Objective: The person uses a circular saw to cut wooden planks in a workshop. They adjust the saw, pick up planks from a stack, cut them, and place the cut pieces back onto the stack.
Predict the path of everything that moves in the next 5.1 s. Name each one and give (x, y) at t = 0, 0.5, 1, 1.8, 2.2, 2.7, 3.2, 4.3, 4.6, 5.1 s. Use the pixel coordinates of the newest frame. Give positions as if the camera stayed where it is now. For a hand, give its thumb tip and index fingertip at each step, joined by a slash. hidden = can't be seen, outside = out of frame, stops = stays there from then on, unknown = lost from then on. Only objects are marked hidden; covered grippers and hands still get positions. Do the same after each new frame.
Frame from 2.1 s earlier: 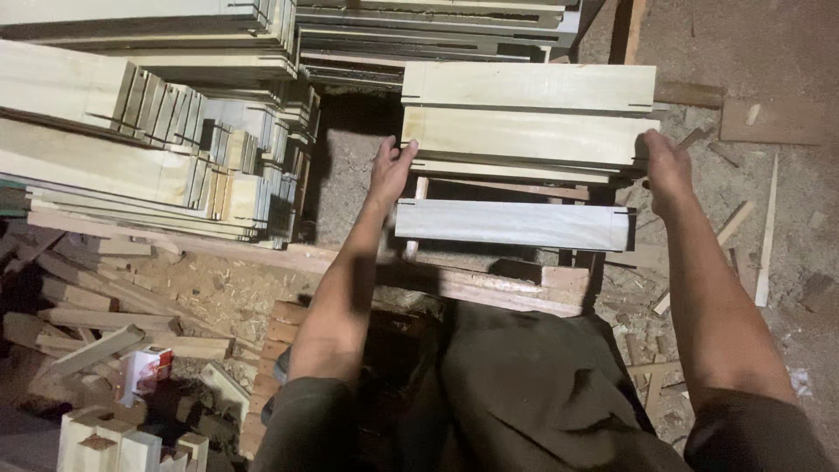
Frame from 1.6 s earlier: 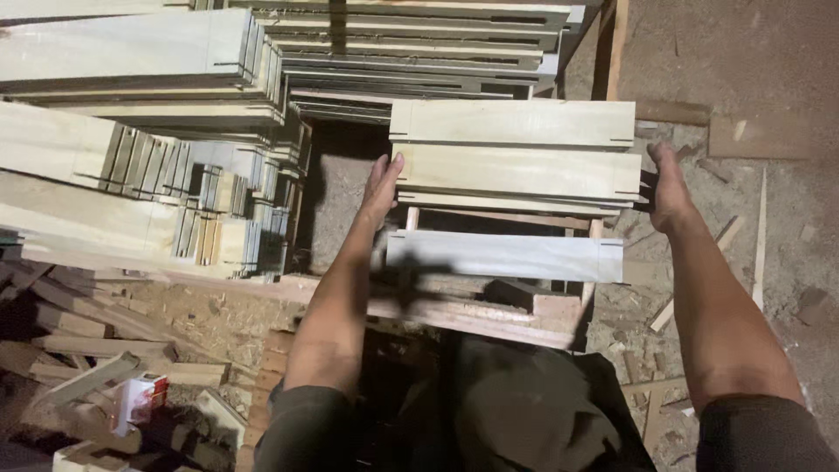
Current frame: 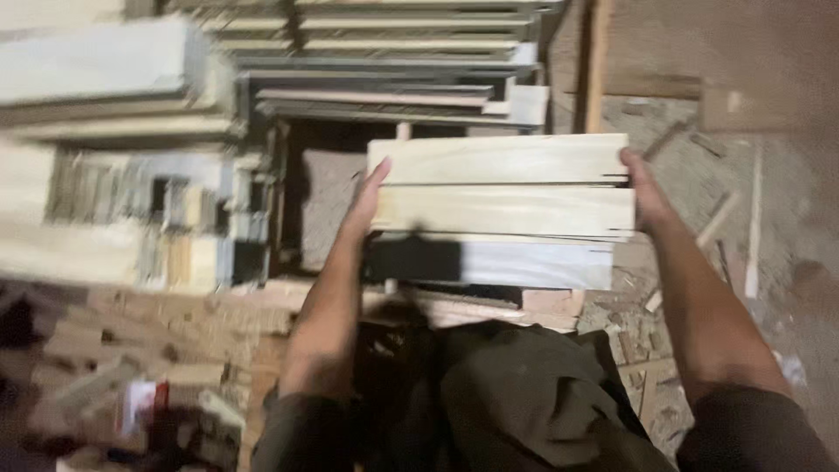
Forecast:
red and grey circular saw: hidden (283, 426) (301, 397) (295, 427) (337, 382) (371, 337) (373, 346) (382, 339) (382, 331) (381, 331)
pale slotted wooden plank: (503, 210) (439, 185) (439, 185) (522, 206) (542, 229) (548, 221) (550, 221) (558, 219) stops
left hand: (386, 165)/(399, 164) (317, 323)/(308, 314) (296, 401)/(298, 400) (278, 431)/(275, 417) (330, 392)/(329, 374) (367, 330)/(376, 320) (335, 327)/(360, 285) (345, 310)/(370, 276) stops

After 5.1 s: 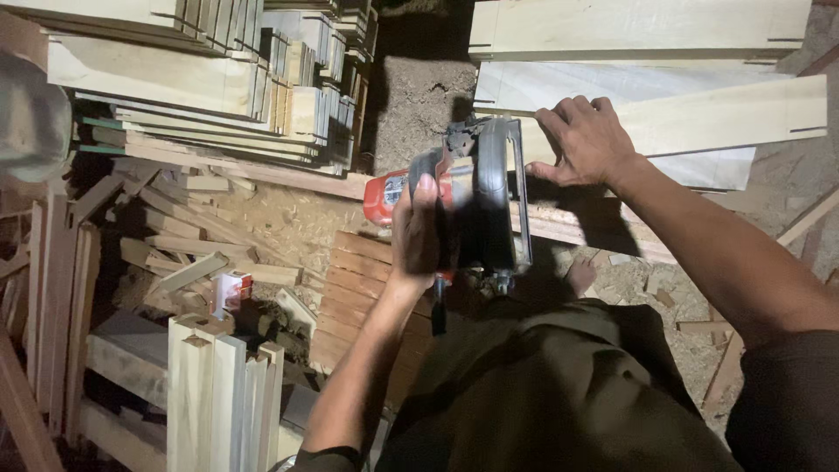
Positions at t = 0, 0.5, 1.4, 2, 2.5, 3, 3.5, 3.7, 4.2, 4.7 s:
red and grey circular saw: (461, 199) (461, 196) (460, 184) (461, 176) (461, 169) (459, 155) (454, 138) (453, 128) (404, 170) (369, 220)
pale slotted wooden plank: (658, 123) (659, 123) (664, 128) (664, 129) (665, 129) (664, 131) (664, 127) (661, 124) (646, 137) (631, 123)
left hand: (421, 179)/(444, 156) (423, 172)/(445, 171) (423, 164)/(446, 163) (422, 154)/(446, 148) (422, 145)/(447, 150) (417, 130)/(440, 159) (413, 102)/(437, 132) (413, 86)/(436, 109) (356, 143)/(391, 148) (320, 207)/(358, 201)
right hand: (530, 173)/(544, 118) (531, 172)/(546, 117) (533, 176)/(546, 119) (535, 177)/(547, 124) (537, 177)/(546, 126) (533, 180)/(545, 129) (532, 178)/(544, 125) (532, 174)/(544, 121) (508, 188)/(512, 123) (534, 173)/(551, 90)

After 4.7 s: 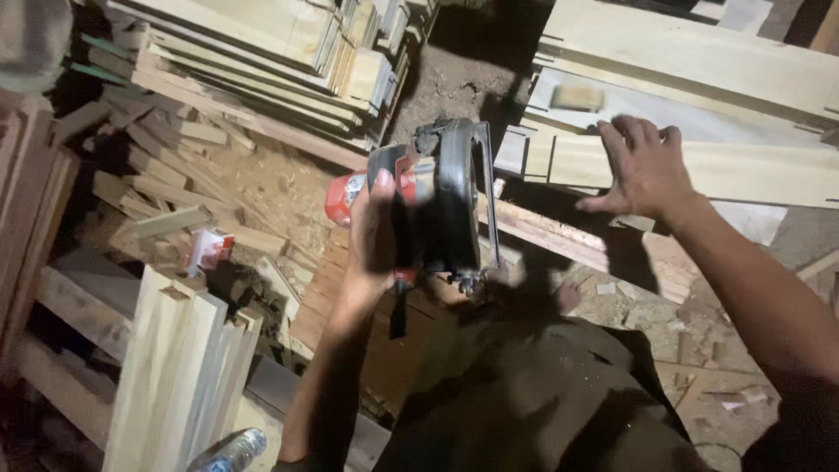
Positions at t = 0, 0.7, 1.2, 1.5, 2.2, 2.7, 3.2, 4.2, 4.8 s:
red and grey circular saw: (422, 205) (406, 217) (416, 214) (418, 215) (423, 219) stops
pale slotted wooden plank: (682, 168) (644, 164) (652, 258) (652, 262) (685, 247) (676, 248) (653, 227) (648, 283) (656, 272)
small wooden offcut: (577, 98) (559, 123) stops
left hand: (380, 180)/(412, 183) (358, 190)/(383, 174) (368, 188)/(393, 176) (370, 187)/(397, 176) (373, 187)/(400, 183) (373, 188)/(399, 184) (376, 187)/(399, 182) (372, 190)/(400, 189) (373, 188)/(400, 190)
right hand: (574, 195)/(610, 120) (627, 226)/(670, 146) (620, 241)/(655, 198) (618, 241)/(655, 195) (610, 272)/(709, 203) (613, 275)/(713, 213) (609, 269)/(696, 209) (619, 259)/(635, 224) (588, 282)/(652, 211)

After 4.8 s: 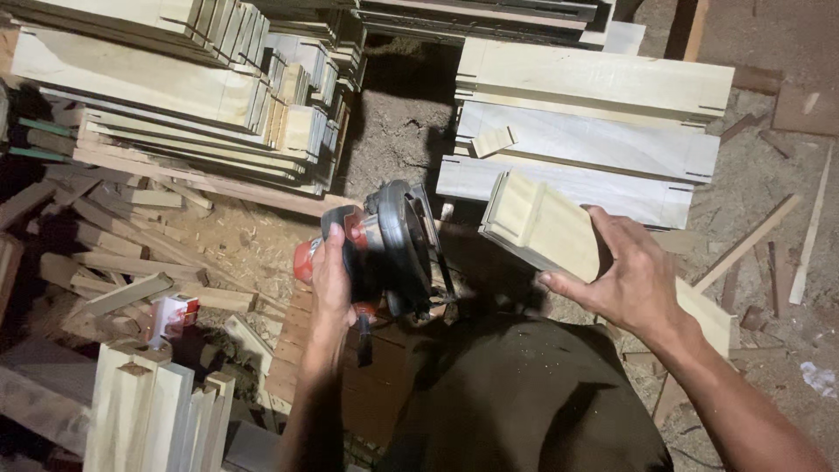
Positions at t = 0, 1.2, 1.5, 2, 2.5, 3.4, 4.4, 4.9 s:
red and grey circular saw: (383, 250) (373, 258) (376, 261) (379, 252) (388, 249) (459, 221) (467, 216) (467, 211)
pale slotted wooden plank: (606, 265) (628, 165) (616, 172) (613, 165) (613, 165) (629, 162) stops
small wooden offcut: (493, 140) (493, 140) (493, 140) (493, 140) (437, 129) hidden hidden hidden
left hand: (330, 223)/(359, 221) (326, 235)/(354, 235) (326, 239)/(357, 235) (331, 236)/(365, 240) (346, 240)/(377, 216) (424, 192)/(445, 203) (434, 193)/(445, 178) (435, 189)/(448, 171)
right hand: (548, 284)/(593, 209) (673, 118)/(669, 127) (615, 162)/(676, 140) (540, 214)/(545, 156) (518, 177)/(517, 127) (513, 199)/(522, 145) stops

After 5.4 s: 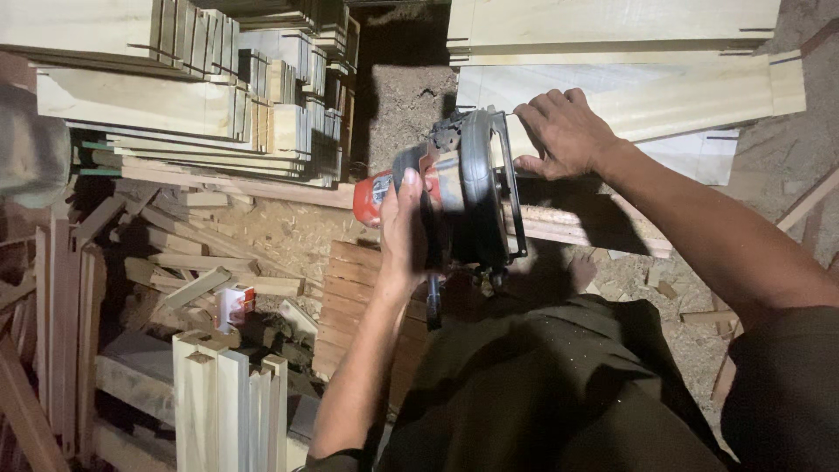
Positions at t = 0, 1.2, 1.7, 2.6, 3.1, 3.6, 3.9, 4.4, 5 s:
red and grey circular saw: (448, 194) (442, 182) (442, 179) (443, 168) (440, 157) (442, 143) (429, 126) (374, 185) (344, 240)
pale slotted wooden plank: (645, 108) (641, 111) (641, 111) (644, 115) (647, 116) (649, 116) (638, 116) (617, 126) (574, 186)
left hand: (407, 175)/(436, 157) (402, 162)/(432, 152) (399, 161)/(424, 142) (398, 147)/(424, 149) (396, 128)/(425, 145) (391, 111)/(415, 136) (383, 82)/(409, 113) (307, 171)/(351, 174) (290, 237)/(332, 213)
right hand: (517, 166)/(521, 111) (516, 171)/(517, 118) (515, 172)/(518, 122) (516, 176)/(518, 123) (517, 179)/(519, 127) (518, 177)/(520, 127) (517, 175)/(517, 124) (505, 188)/(488, 138) (578, 225)/(594, 146)

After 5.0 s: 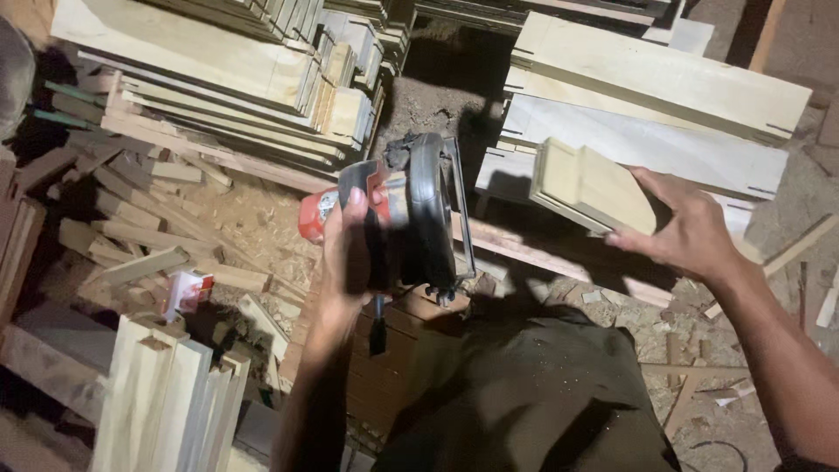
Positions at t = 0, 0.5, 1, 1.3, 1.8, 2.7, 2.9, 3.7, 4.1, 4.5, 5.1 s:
red and grey circular saw: (397, 215) (421, 217) (450, 206) (452, 209) (465, 215) (551, 144) (560, 135) (560, 103) (550, 110) stops
pale slotted wooden plank: (629, 203) (652, 234) (673, 223) (695, 199) (730, 171) (726, 148) stops
left hand: (348, 199)/(384, 186) (369, 194)/(398, 195) (390, 190)/(418, 197) (392, 191)/(416, 199) (428, 215)/(421, 203) (484, 166)/(497, 182) (477, 164)/(502, 160) (496, 152)/(533, 157) (488, 160)/(508, 167) (478, 167)/(469, 152) (498, 158)/(483, 139)
right hand: (611, 244)/(633, 175) (628, 264)/(652, 195) (649, 259)/(668, 189) (645, 218)/(671, 156) (641, 189)/(668, 126) (612, 220)/(628, 210) (648, 191)/(670, 168) (606, 135)/(634, 113) (634, 131)/(637, 93) (630, 121)/(629, 91) (635, 123)/(634, 95)

